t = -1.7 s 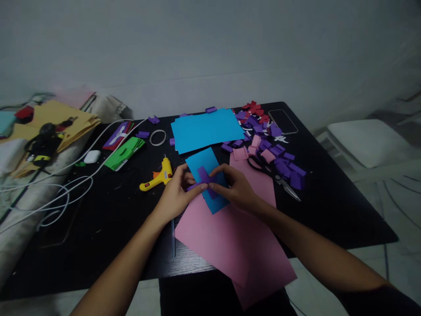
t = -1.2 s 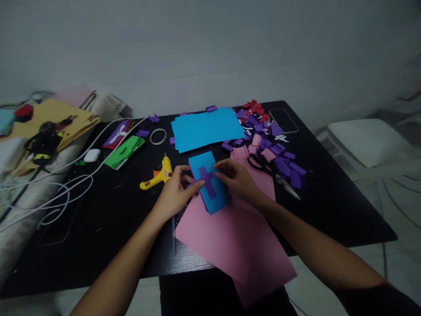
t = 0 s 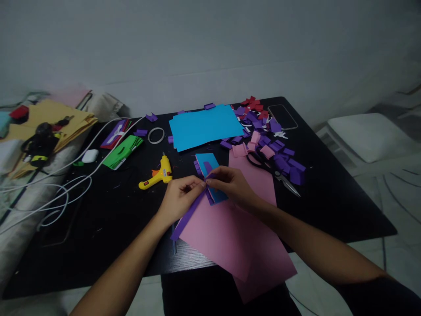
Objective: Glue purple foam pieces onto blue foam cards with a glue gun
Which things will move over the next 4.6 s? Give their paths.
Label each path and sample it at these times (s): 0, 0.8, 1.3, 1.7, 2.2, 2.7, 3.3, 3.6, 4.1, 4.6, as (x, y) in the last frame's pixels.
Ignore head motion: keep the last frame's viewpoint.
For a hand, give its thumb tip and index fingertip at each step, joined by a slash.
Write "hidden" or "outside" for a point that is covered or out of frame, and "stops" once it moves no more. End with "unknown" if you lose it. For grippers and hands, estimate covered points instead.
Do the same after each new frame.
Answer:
long purple foam strip: (188, 213) (188, 212) (189, 207) (202, 180) (204, 182) (205, 182) (204, 183) stops
left hand: (206, 183)/(205, 191) (202, 181)/(204, 188) (205, 181)/(204, 188) (202, 180)/(200, 182) stops
right hand: (205, 182)/(209, 180) (204, 184)/(204, 182) (204, 181)/(206, 179) (205, 181)/(205, 176) (207, 178)/(207, 175) (207, 178)/(209, 174) (207, 179)/(209, 169) (211, 173)/(211, 174) (206, 179)/(211, 180) (206, 178)/(210, 182)

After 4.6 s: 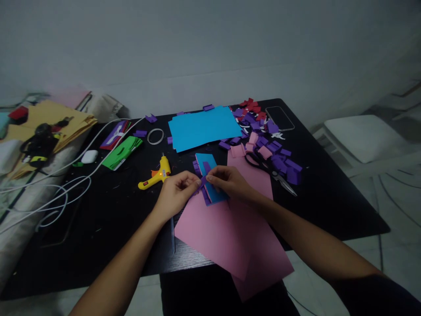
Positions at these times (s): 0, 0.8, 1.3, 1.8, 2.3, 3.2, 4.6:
long purple foam strip: (201, 184) (200, 181) (201, 182) (201, 182) (200, 183) (200, 179) (191, 181)
left hand: (203, 182)/(200, 185) (207, 184)/(202, 181) (205, 182)/(199, 185) (200, 180)/(197, 187) (200, 180)/(193, 190) (200, 178)/(193, 188) (199, 178)/(196, 176)
right hand: (204, 178)/(209, 182) (208, 175)/(209, 173) (208, 183)/(203, 177) (207, 179)/(206, 173) (204, 185)/(209, 163) (203, 187)/(208, 161) (213, 175)/(213, 176)

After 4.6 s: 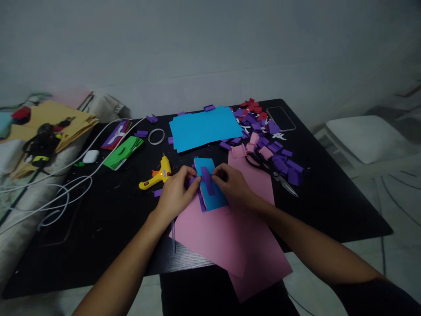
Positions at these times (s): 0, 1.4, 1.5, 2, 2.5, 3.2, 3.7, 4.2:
long purple foam strip: (192, 182) (196, 183) (196, 183) (199, 185) (203, 184) (201, 182) (204, 187) (204, 185)
left hand: (199, 178)/(196, 176) (192, 180)/(197, 180) (193, 180)/(197, 179) (201, 182)/(194, 187) (204, 182)/(196, 189) (203, 180)/(194, 187) (203, 185)/(200, 189) (204, 184)/(199, 187)
right hand: (214, 176)/(214, 176) (208, 179)/(209, 171) (207, 179)/(211, 169) (206, 181)/(210, 165) (204, 180)/(206, 173) (204, 182)/(205, 171) (209, 181)/(205, 174) (208, 184)/(203, 177)

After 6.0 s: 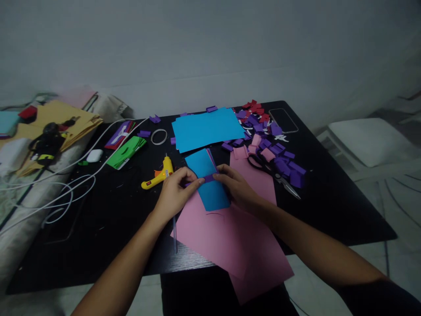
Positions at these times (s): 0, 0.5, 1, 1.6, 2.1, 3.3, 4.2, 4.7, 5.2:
blue foam card stack: (208, 180) (208, 177) (208, 177) (207, 179) (209, 197) (208, 198) (211, 211) (211, 215) (216, 217)
long purple foam strip: (201, 181) (201, 178) (201, 178) (198, 180) (193, 201) (194, 203) (202, 227) (206, 234) (212, 234)
left hand: (203, 179)/(196, 183) (202, 176)/(194, 183) (202, 176)/(191, 183) (201, 176)/(191, 178) (199, 181)/(199, 171) (172, 157)/(171, 158) (188, 166)/(187, 165) (188, 166)/(184, 182) (199, 191)/(199, 197)
right hand: (211, 176)/(215, 175) (212, 170)/(216, 172) (212, 171)/(213, 172) (210, 174)/(211, 178) (208, 188)/(218, 192) (208, 190)/(217, 192) (209, 205)/(211, 203) (209, 211)/(215, 208) (212, 212)/(217, 209)

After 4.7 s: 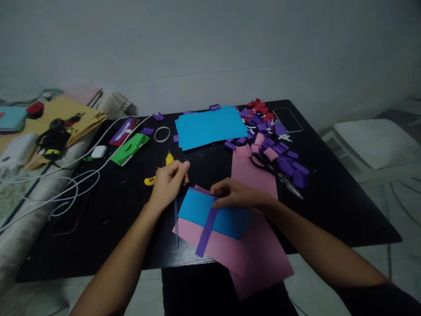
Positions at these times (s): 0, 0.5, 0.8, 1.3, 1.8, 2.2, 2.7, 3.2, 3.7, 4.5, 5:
blue foam card stack: (213, 212) (218, 214) (217, 212) (216, 179) (212, 175) (212, 175) (214, 173) (213, 170) stops
long purple foam strip: (207, 231) (214, 231) (213, 229) (202, 182) (203, 174) (226, 164) (248, 156) (232, 155) (228, 154) (222, 153) (219, 151)
yellow glue gun: (164, 166) (164, 166) (164, 166) (164, 166) (164, 166) (164, 166) (168, 169) (170, 156) (182, 167) (190, 172) (189, 171)
left hand: (191, 163)/(187, 179) (201, 188)/(201, 195) (196, 172)/(192, 182) (188, 169)/(192, 163) (206, 185)/(205, 173) (200, 177)/(198, 165) (167, 176)/(161, 165) (171, 166)/(168, 154) (185, 171)/(187, 177) (194, 175)/(187, 183) (194, 175)/(186, 183)
right hand: (211, 208)/(216, 205) (214, 209)/(219, 206) (215, 207)/(220, 205) (216, 173)/(216, 159) (212, 176)/(213, 168) (213, 174)/(214, 166) (215, 170)/(227, 173) (215, 169)/(224, 165) (220, 167)/(229, 165) (222, 169)/(228, 166) (224, 167)/(229, 164)

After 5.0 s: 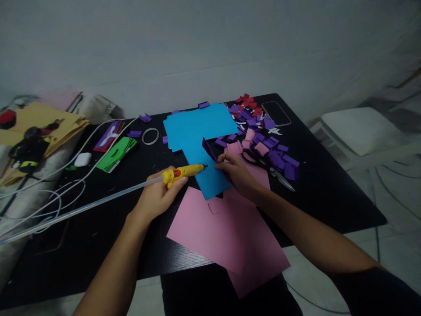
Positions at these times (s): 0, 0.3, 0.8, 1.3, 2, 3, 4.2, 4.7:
blue foam card stack: (207, 169) (209, 167) (212, 162) (209, 165) (202, 169) (202, 170) (205, 171) (208, 176)
long purple foam strip: (209, 150) (210, 148) (210, 149) (200, 154) (191, 172) (192, 173) (194, 173) (195, 176)
yellow glue gun: (179, 174) (179, 173) (173, 171) (172, 172) (173, 165) stops
left hand: (184, 177)/(177, 186) (185, 176)/(178, 184) (181, 174)/(176, 179) (167, 181)/(168, 168) (189, 170)/(187, 176) (191, 169)/(187, 176) (193, 172)/(189, 175) (195, 173)/(192, 179)
right hand: (215, 167)/(220, 163) (216, 165)/(223, 162) (220, 160)/(226, 158) (216, 163)/(222, 161) (210, 170)/(219, 165) (210, 175)/(202, 156) (210, 164)/(219, 160) (205, 173)/(204, 160)

